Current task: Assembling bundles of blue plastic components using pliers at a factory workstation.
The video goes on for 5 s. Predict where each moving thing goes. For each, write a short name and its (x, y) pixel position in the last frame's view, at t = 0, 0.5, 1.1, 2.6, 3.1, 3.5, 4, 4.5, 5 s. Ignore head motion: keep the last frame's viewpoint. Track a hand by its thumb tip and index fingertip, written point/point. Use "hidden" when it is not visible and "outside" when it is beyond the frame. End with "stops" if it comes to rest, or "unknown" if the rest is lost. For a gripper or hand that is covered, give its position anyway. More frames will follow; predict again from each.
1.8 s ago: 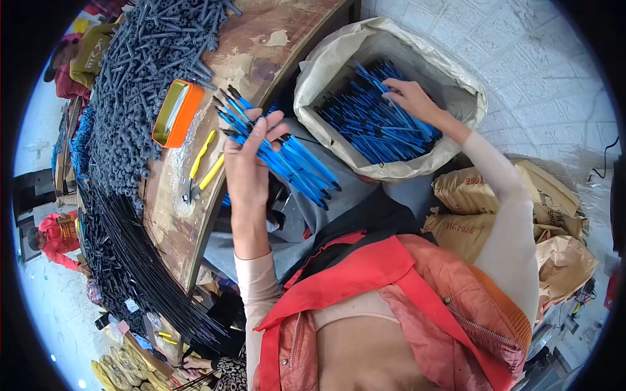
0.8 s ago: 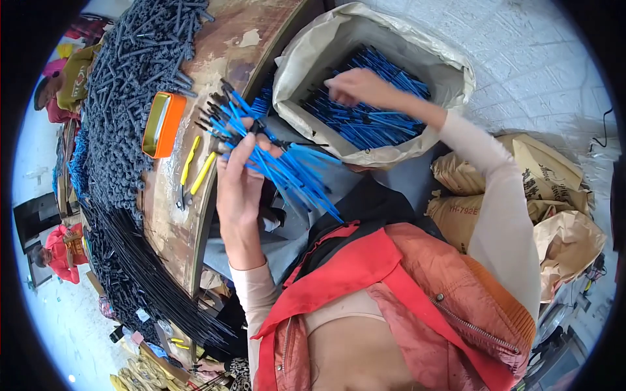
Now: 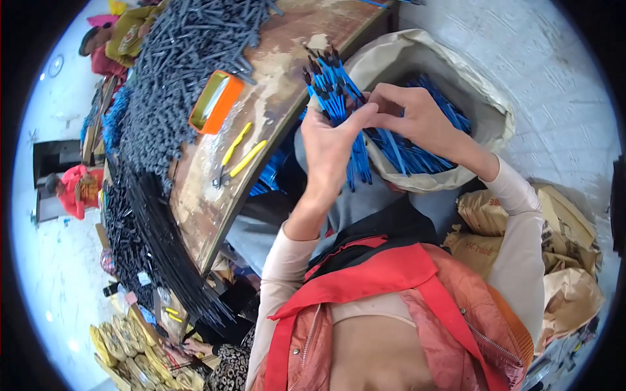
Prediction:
bundle of blue plastic ribs with black tips: (339, 112) (315, 123) (233, 214) (244, 248) (252, 256) (217, 219) (219, 210) (224, 228) (216, 228)
left hand: (372, 109)/(355, 96) (315, 94)/(309, 95) (195, 262)/(174, 223) (236, 248)/(223, 230) (244, 252)/(236, 239) (235, 225)/(217, 199) (226, 206)/(221, 193) (222, 219)/(222, 206) (193, 215)/(206, 199)
right hand: (371, 125)/(375, 112) (356, 120)/(355, 107) (411, 143)/(410, 133) (262, 232)/(263, 225) (278, 246)/(270, 237) (226, 116)/(222, 110) (228, 85)/(226, 82) (195, 133)/(196, 127) (217, 234)/(220, 240)

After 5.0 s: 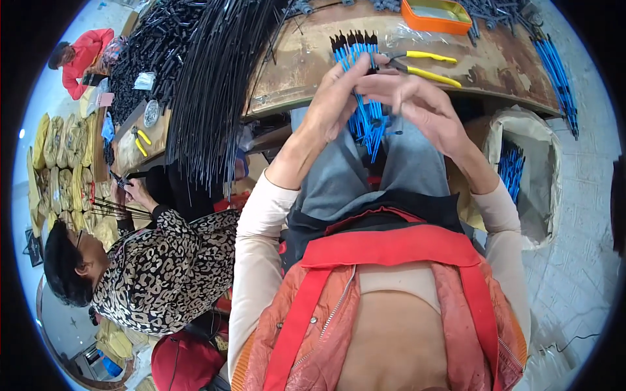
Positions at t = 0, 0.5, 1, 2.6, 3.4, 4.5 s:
bundle of blue plastic ribs with black tips: (363, 93) (359, 99) (374, 157) (377, 169) (376, 168) (373, 126)
thin metal wire: hidden hidden hidden (383, 132) (374, 129) (363, 96)
left hand: (365, 57)/(382, 62) (365, 70)/(373, 61) (385, 140)/(394, 132) (393, 154)/(402, 147) (393, 153)/(398, 155) (391, 117)/(396, 108)
right hand: (405, 104)/(397, 111) (385, 226)/(390, 228) (419, 129)/(401, 114) (413, 139)/(393, 125) (402, 136)/(380, 121) (423, 10)/(414, 3)

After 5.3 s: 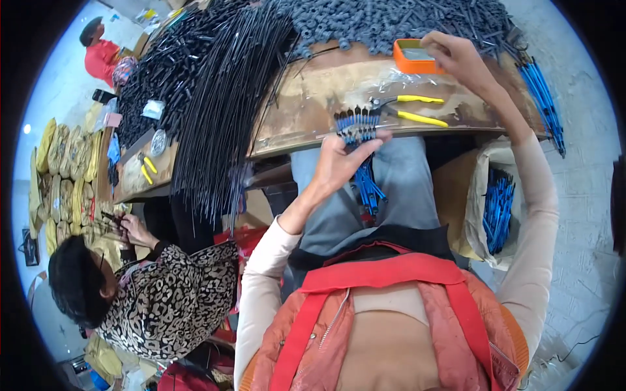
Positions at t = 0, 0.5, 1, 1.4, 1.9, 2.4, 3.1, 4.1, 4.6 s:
bundle of blue plastic ribs with black tips: (363, 154) (356, 154) (356, 154) (357, 154) (359, 152) (362, 150) (362, 153) (375, 155) (351, 166)
thin metal wire: (352, 132) (348, 127) (347, 126) (348, 127) (346, 122) (349, 119) (351, 119) hidden hidden
left hand: (374, 140)/(381, 131) (371, 140)/(378, 132) (371, 140)/(377, 131) (371, 140)/(378, 132) (374, 139)/(381, 131) (377, 138)/(384, 130) (379, 141)/(385, 134) (406, 126)/(411, 107) (380, 176)/(384, 156)
right hand: (431, 50)/(426, 45) (402, 118)/(382, 102) (401, 120)/(376, 98) (407, 112)/(384, 98) (394, 110)/(380, 97) (397, 110)/(375, 98) (397, 114)/(375, 96) (409, 67)/(370, 73) (393, 134)/(338, 142)

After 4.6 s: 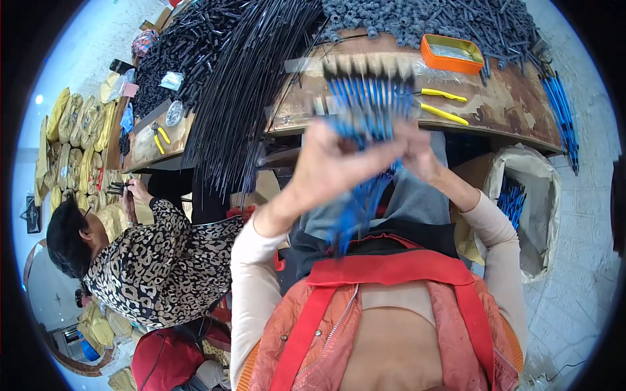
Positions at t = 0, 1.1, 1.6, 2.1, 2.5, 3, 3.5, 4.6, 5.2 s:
bundle of blue plastic ribs with black tips: (370, 142) (351, 123) (360, 138) (359, 140) (360, 140) (355, 139) (357, 142) (359, 141) (362, 141)
yellow-handled pliers: (428, 102) (428, 102) (428, 102) (428, 102) (428, 102) (428, 102) (439, 84) (448, 89) (448, 89)
thin metal wire: hidden hidden hidden (347, 143) (349, 140) (364, 135) (369, 139) (377, 140) (376, 136)
thin metal wire: hidden (334, 77) (339, 107) (343, 132) (344, 130) (359, 124) (361, 128) (367, 130) (372, 126)
left hand: (397, 148)/(403, 131) (336, 128)/(328, 113) (365, 137)/(368, 103) (362, 137)/(370, 109) (365, 135)/(372, 108) (365, 135)/(372, 108) (365, 136)/(371, 108) (366, 137)/(373, 107) (373, 138)/(377, 101)
right hand: (413, 118)/(359, 122) (341, 98)/(334, 95) (348, 134)/(338, 119) (451, 50)/(449, 45) (456, 53)/(452, 48) (437, 61)/(433, 55) (398, 87)/(387, 78) (389, 86)/(376, 77) (381, 88)/(368, 77)

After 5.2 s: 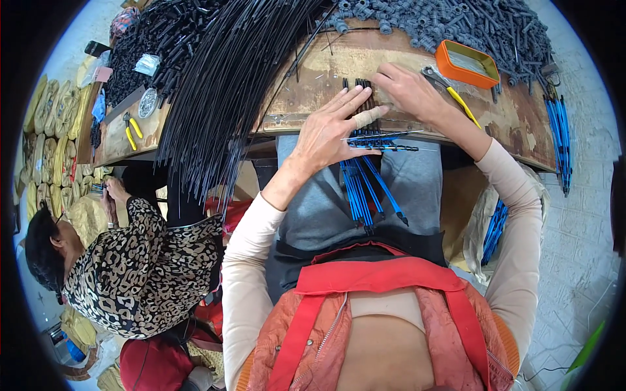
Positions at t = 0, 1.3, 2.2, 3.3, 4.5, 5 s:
bundle of blue plastic ribs with black tips: (364, 152) (365, 152) (366, 153) (396, 137) (388, 127) (380, 129)
gray plastic hub piece: hidden hidden hidden hidden (362, 45) (341, 54)
thin metal wire: (377, 136) hidden hidden hidden (380, 76) hidden
left hand: (376, 149)/(386, 109) (376, 155)/(394, 113) (375, 155)/(394, 113) (400, 158)/(399, 132) (363, 44)/(361, 35) (333, 51)/(339, 34)
right hand: (387, 91)/(374, 78) (393, 85)/(389, 78) (382, 92)/(378, 81) (385, 124)/(379, 96) (375, 124)/(369, 108) (371, 115)/(361, 102)

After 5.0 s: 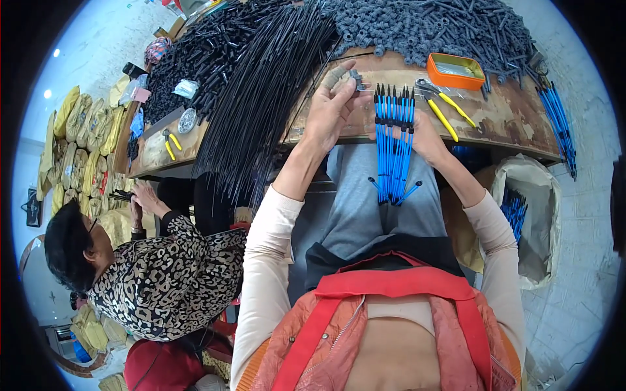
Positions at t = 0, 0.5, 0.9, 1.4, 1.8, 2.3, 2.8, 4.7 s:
gray plastic hub piece: (357, 81) (359, 83) (355, 81) (362, 81) (366, 82) (366, 82) (362, 82) (371, 85)
left hand: (350, 79)/(353, 65) (352, 89)/(353, 69) (349, 85)/(349, 67) (355, 87)/(355, 69) (358, 88)/(362, 76) (359, 91)/(362, 78) (370, 94)/(358, 78) (369, 94)/(367, 79)

